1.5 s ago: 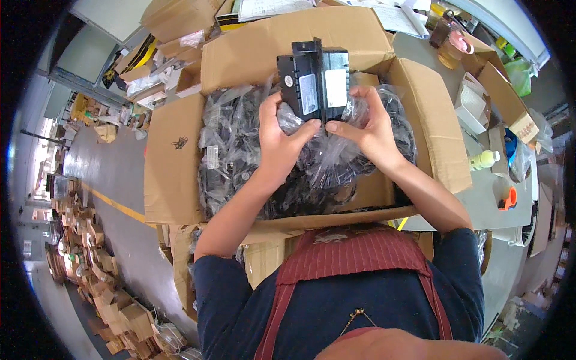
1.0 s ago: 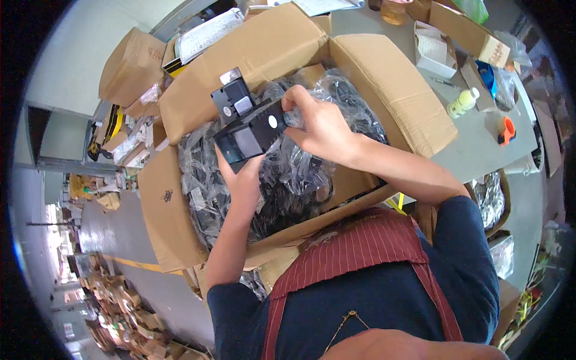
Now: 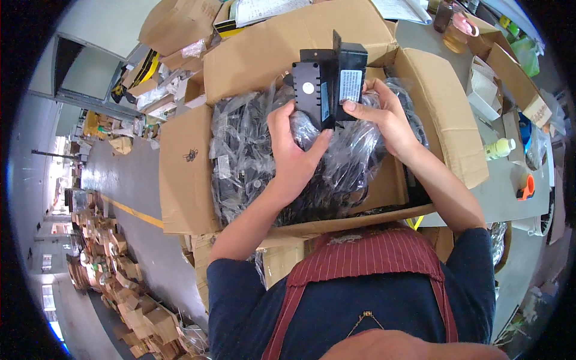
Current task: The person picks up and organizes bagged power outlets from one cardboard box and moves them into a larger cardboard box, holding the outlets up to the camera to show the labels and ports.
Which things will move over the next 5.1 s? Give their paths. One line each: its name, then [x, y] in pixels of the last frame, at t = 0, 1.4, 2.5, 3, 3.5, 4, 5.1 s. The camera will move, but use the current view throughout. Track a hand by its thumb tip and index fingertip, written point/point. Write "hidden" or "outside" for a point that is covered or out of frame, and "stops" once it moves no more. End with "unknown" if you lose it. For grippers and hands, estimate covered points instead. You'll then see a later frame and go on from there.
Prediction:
right hand: [347, 105]/[359, 94] [345, 107]/[362, 91] [345, 103]/[368, 93] [345, 105]/[368, 92] [345, 105]/[369, 101] stops

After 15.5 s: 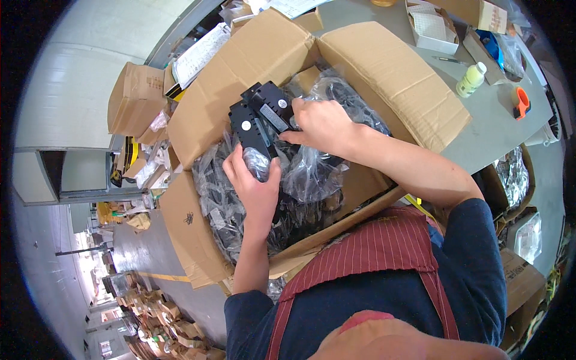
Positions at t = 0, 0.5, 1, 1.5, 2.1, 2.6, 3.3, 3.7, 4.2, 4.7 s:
black power outlet with bagged cord: [250, 130] [250, 130] [250, 129] [250, 129] [239, 131] [241, 129] [241, 130] stops
black power outlet with bagged cord: [273, 109] [272, 110] [273, 110] [274, 111] [267, 116] stops
left hand: [274, 162]/[241, 144] [273, 162]/[241, 144] [273, 160]/[242, 144] [274, 161]/[240, 144] [258, 164]/[237, 144] stops
right hand: [286, 138]/[304, 114] [286, 138]/[304, 114] [286, 137]/[304, 113] [286, 137]/[307, 114] [275, 130]/[289, 114] [273, 130]/[285, 120] [273, 129]/[283, 118] [277, 116]/[281, 122] stops

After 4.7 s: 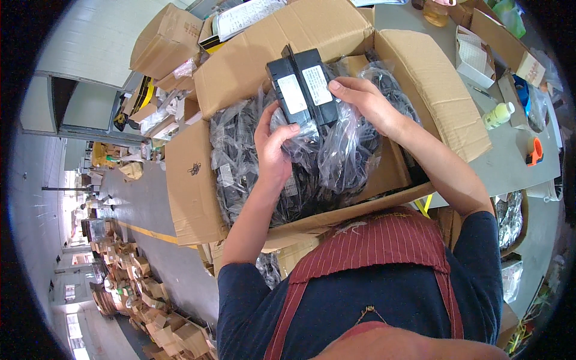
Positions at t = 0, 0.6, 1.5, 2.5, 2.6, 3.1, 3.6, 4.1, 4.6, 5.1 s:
black power outlet with bagged cord: [288, 92] [287, 92] [271, 82] [185, 127] [192, 120] [210, 125] [217, 110] [273, 98] stops
black power outlet with bagged cord: [315, 87] [316, 86] [345, 61] [359, 49] [358, 52] [333, 72] [317, 79] [319, 77] [319, 87] [316, 90]
left hand: [293, 127]/[284, 101] [296, 116]/[286, 99] [266, 113]/[285, 100] [224, 162]/[229, 158] [225, 164]/[231, 163] [227, 132]/[230, 125] [230, 119]/[234, 103] [270, 122]/[272, 127] [273, 115]/[299, 96] [270, 116]/[285, 109]
right hand: [332, 83]/[325, 89] [325, 98]/[328, 95] [383, 61]/[349, 63] [379, 66]/[358, 61] [383, 64]/[361, 59] [363, 69]/[339, 75] [336, 85]/[324, 90] [337, 85]/[330, 92] [335, 94]/[328, 100] [332, 106]/[328, 104]

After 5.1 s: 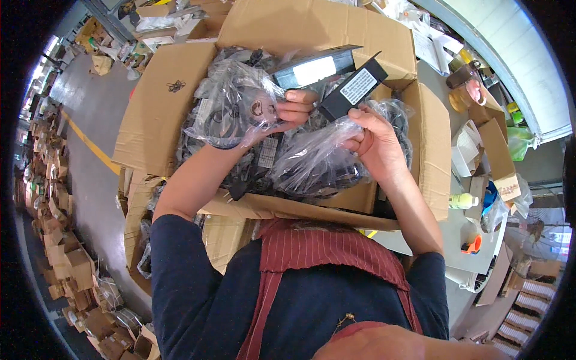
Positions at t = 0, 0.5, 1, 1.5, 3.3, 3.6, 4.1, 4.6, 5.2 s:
black power outlet with bagged cord: [314, 69] [314, 69] [313, 69] [313, 69] [322, 67] [315, 65] [336, 87] [352, 108] [358, 113]
black power outlet with bagged cord: [354, 89] [352, 88] [352, 88] [352, 88] [361, 91] [378, 95] [409, 120] [408, 124] [411, 129]
left hand: [296, 81]/[316, 86] [295, 78]/[329, 84] [295, 81]/[322, 81] [294, 78]/[329, 86] [286, 49]/[329, 79] [284, 48]/[321, 68] [344, 110]/[321, 98] [337, 130]/[325, 102] [339, 135]/[331, 106]
right hand: [361, 111]/[352, 107] [356, 114]/[347, 105] [355, 114]/[348, 104] [355, 114]/[345, 106] [372, 104]/[352, 96] [396, 103]/[374, 93] [403, 115]/[388, 133] [402, 117]/[390, 139] [400, 121]/[391, 145]

